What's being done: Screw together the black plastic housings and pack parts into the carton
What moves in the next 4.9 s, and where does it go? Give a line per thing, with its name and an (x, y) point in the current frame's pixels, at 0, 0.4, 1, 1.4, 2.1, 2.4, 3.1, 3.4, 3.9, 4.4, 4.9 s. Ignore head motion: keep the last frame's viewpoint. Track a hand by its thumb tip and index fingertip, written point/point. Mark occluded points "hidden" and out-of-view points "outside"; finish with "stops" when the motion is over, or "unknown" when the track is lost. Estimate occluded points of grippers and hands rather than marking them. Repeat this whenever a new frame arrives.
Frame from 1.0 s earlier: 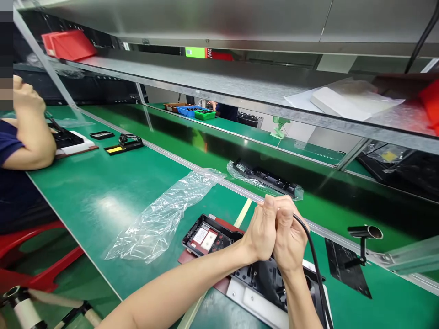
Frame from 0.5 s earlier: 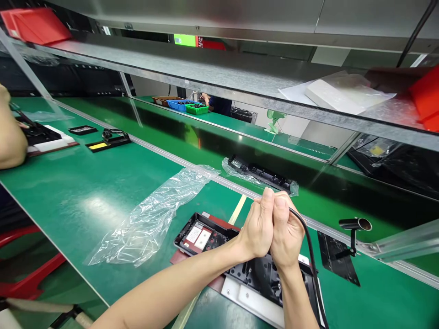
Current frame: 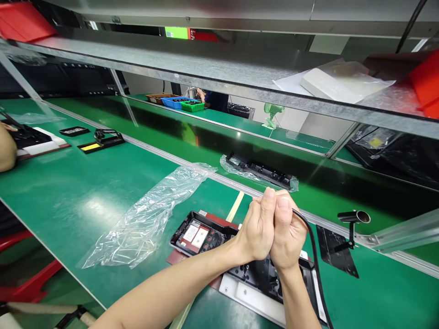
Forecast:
left hand: (274, 196)/(288, 217) (275, 199)/(290, 217) (276, 201)/(290, 221) (275, 203)/(288, 216) (276, 201)/(293, 211) (276, 202)/(293, 208) (275, 201)/(289, 214) (275, 200)/(291, 213) (276, 199)/(295, 215) (274, 203)/(290, 206) (273, 196)/(293, 218)

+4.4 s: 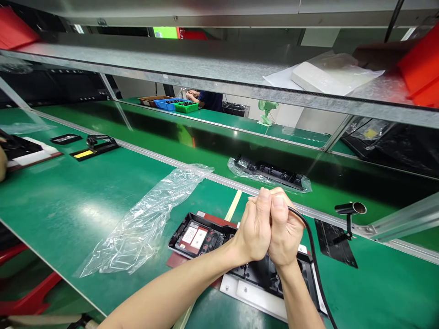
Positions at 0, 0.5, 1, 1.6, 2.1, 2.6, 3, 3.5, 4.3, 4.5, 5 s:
yellow-handled soldering iron: (279, 208) (276, 206) (268, 224) (265, 225) (264, 226) stops
left hand: (268, 200)/(285, 202) (267, 193)/(289, 213) (262, 216)/(269, 219) (240, 288)/(237, 221) stops
right hand: (272, 198)/(258, 212) (269, 197)/(259, 212) (287, 199)/(263, 209) (291, 201)/(273, 217) (292, 204)/(271, 220) (290, 204)/(270, 220) (288, 203)/(269, 219) (286, 201)/(268, 219) stops

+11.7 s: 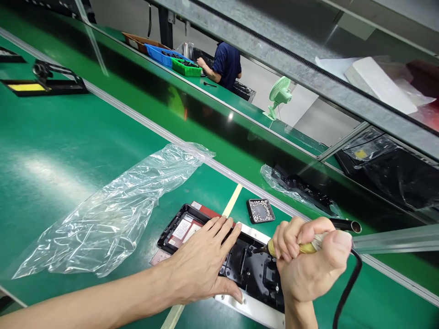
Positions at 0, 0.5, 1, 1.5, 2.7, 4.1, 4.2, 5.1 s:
yellow-handled soldering iron: (294, 247) (300, 249) (301, 250) (303, 249) (303, 251) (296, 249) (296, 250) (415, 291)
left hand: (243, 307)/(241, 225) (240, 298)/(241, 225) (238, 300)/(242, 226) (237, 298)/(241, 225) (241, 305)/(242, 225) (243, 302)/(241, 225) (243, 305)/(241, 225) (233, 287)/(246, 228)
right hand: (342, 227)/(307, 245) (340, 228)/(307, 246) (336, 227)/(305, 244) (329, 226)/(306, 242) (343, 226)/(324, 248) (328, 221)/(311, 249) (326, 220)/(311, 249) outside

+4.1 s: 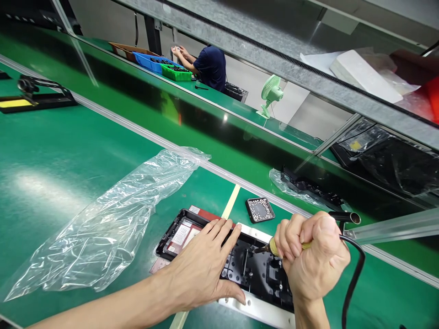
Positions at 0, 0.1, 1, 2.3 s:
yellow-handled soldering iron: (293, 245) (293, 246) (411, 276) hidden
left hand: (246, 304)/(240, 226) (246, 306)/(240, 225) (236, 289)/(245, 229) (236, 289)/(244, 228)
right hand: (322, 215)/(308, 243) (320, 214)/(307, 244) outside unknown

